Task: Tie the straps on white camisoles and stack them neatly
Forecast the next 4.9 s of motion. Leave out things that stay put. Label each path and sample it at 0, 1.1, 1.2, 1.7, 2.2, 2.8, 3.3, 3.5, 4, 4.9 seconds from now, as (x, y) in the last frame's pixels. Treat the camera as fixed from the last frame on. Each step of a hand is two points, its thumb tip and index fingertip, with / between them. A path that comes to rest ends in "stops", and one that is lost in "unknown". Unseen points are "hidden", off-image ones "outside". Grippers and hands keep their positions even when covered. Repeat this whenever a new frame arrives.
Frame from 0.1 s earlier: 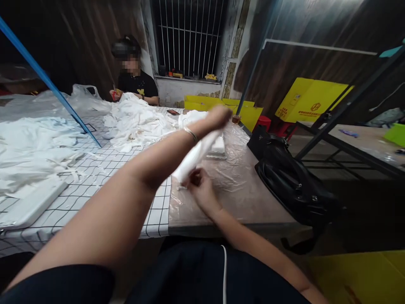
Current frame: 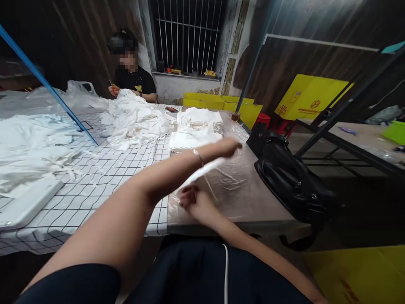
white camisole: (202, 172) (212, 202) (209, 201) (208, 204) (201, 202) (203, 196) (203, 203) (198, 200) (205, 196) (214, 196)
right hand: (178, 204)/(185, 198) (234, 187)/(239, 190) (215, 178)/(219, 180) (189, 169)/(196, 164) (179, 163)/(181, 162) (185, 130)/(187, 124) (169, 180)/(170, 177) (168, 156)/(170, 157) (192, 130)/(195, 138) (193, 189)/(195, 194)

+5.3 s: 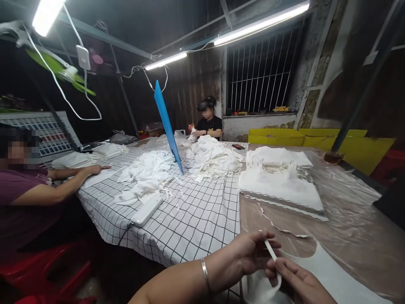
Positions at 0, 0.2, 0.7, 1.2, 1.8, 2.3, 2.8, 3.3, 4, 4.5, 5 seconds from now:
white camisole: (320, 277) (291, 269) (313, 277) (283, 277) (287, 284) (288, 285) (290, 288) (289, 277) (284, 277) (279, 277) (283, 280)
left hand: (266, 233)/(272, 237) (253, 221)/(259, 223) (277, 224)/(284, 229) (265, 220)/(261, 229) (267, 256)/(263, 252) (269, 254)/(267, 256) (269, 254)/(267, 258) outside/(274, 274) outside/(275, 294) outside/(270, 293) (244, 254)/(239, 253)

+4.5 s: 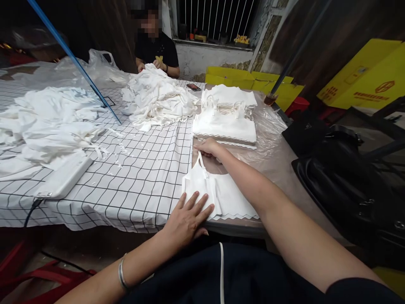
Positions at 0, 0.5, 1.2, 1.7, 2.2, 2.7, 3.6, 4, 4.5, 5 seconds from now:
white camisole: (220, 194) (222, 196) (223, 204) (231, 195) (229, 195) (228, 194) (227, 199) (227, 199) (227, 200) (221, 193)
left hand: (209, 232)/(213, 206) (195, 189)/(191, 189) (248, 165)/(245, 167) (248, 163)/(248, 164) (260, 172)/(264, 173) unknown
right hand: (193, 145)/(198, 147) (249, 184)/(249, 181) (255, 166)/(246, 171) (268, 187)/(258, 197) unknown

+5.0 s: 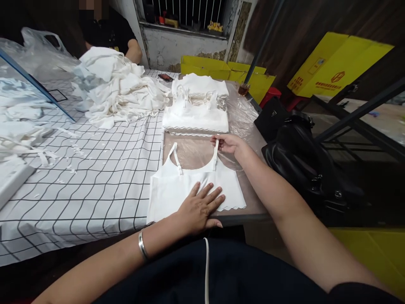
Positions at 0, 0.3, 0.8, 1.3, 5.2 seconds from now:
white camisole: (195, 187) (197, 186) (202, 189) (204, 99) (195, 111)
left hand: (223, 227)/(225, 199) (207, 208)/(205, 189) (161, 191)/(154, 201) (154, 77)/(150, 70) (87, 47)/(90, 56)
right hand: (211, 139)/(213, 139) (209, 139)/(221, 142) (241, 187)/(249, 193) (250, 71)/(256, 72) (208, 167)/(210, 163)

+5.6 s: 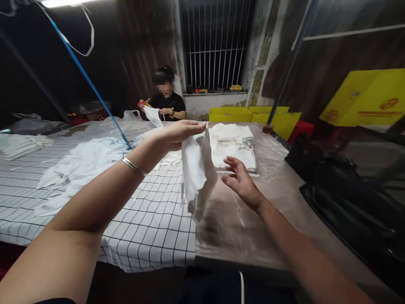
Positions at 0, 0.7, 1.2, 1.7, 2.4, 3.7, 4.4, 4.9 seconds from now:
white camisole: (198, 169) (239, 224) (237, 226) (248, 207) (243, 173) (253, 235) (247, 234) (254, 234)
left hand: (207, 127)/(204, 133) (218, 227)/(215, 217) (216, 211)/(215, 214) (249, 216)/(240, 203) (199, 155)/(198, 154) (208, 253)/(212, 245) (252, 281)/(253, 243) (256, 280)/(254, 244)
right hand: (223, 178)/(225, 164) (251, 226)/(258, 219) (238, 234)/(242, 217) (246, 161)/(245, 160) (294, 156)/(305, 156) (324, 271)/(332, 267) (219, 182)/(221, 182) (229, 138)/(228, 139)

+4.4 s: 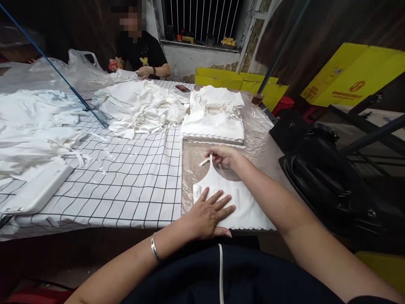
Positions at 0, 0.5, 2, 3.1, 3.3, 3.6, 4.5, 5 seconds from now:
left hand: (233, 238)/(235, 208) (238, 237)/(236, 208) (219, 188)/(215, 184) (219, 192)/(215, 196) (218, 191)/(214, 196) (218, 191)/(214, 195) (212, 232)/(219, 218) (204, 245)/(208, 220)
right hand: (206, 153)/(208, 154) (222, 101)/(220, 103) (233, 183)/(232, 180) (220, 190)/(221, 187) (219, 188)/(221, 184) (220, 189)/(221, 185) (213, 149)/(212, 149) (241, 161)/(241, 161)

